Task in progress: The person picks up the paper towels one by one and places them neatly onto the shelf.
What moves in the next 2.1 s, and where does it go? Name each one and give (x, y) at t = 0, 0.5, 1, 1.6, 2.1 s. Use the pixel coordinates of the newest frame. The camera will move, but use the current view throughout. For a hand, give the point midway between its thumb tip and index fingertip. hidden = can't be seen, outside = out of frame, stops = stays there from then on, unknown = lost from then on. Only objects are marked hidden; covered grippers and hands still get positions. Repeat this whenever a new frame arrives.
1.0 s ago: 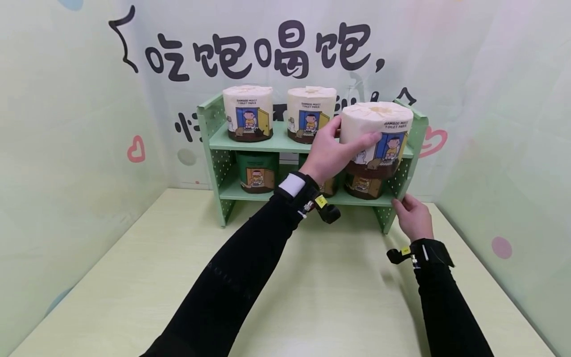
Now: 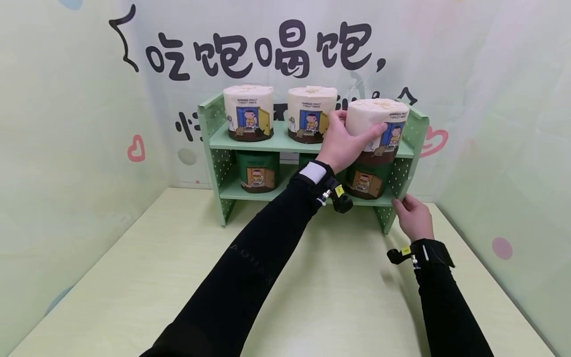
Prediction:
white toilet paper roll with cartoon wrapper: (377, 131) (377, 127) (376, 124) (378, 118) (378, 118)
left hand: (356, 119) (355, 118) (360, 125) (358, 128) (361, 137)

